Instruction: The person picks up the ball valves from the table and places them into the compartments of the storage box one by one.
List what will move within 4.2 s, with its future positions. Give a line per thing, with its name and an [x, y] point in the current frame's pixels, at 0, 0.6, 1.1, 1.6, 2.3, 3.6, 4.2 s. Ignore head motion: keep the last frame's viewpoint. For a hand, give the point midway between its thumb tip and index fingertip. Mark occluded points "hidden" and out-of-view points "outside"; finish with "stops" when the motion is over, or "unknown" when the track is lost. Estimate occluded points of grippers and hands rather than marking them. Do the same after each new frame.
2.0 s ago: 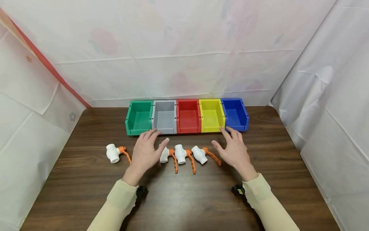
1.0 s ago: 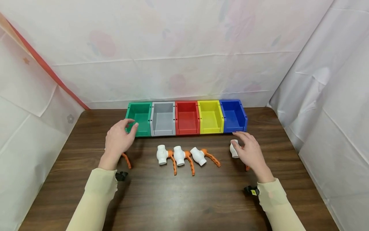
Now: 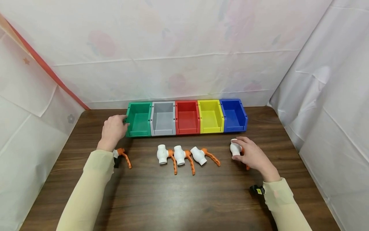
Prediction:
white ball valve with orange handle: [238, 148] [238, 149] [237, 148] [237, 148] [236, 140] [242, 123] [240, 111]
right hand: [227, 150] [229, 149] [229, 147] [229, 147] [229, 139] [236, 122] [234, 111]

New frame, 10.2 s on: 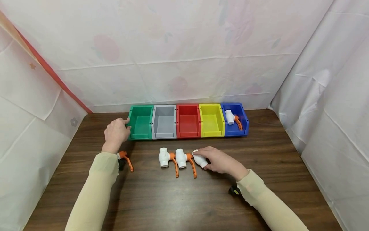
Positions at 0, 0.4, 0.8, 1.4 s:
white ball valve with orange handle: [203, 158] [203, 158] [203, 155] [212, 131]
right hand: [194, 162] [194, 161] [195, 158] [203, 133]

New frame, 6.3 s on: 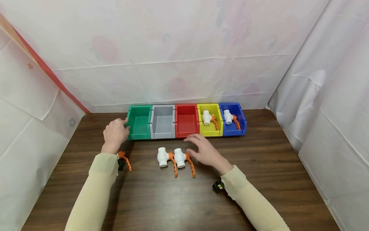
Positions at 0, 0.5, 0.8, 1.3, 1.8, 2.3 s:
white ball valve with orange handle: [183, 159] [183, 159] [182, 158] [182, 158] [183, 156] [185, 146]
right hand: [180, 146] [173, 160] [174, 160] [173, 160] [174, 157] [176, 147]

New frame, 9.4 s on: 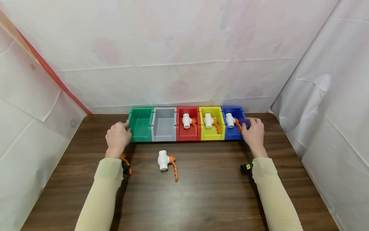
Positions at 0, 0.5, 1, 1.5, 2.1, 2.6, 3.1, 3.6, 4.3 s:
left hand: [123, 124] [123, 125] [129, 125] [147, 139] [160, 157] [163, 164] [163, 166] [161, 167] [160, 162]

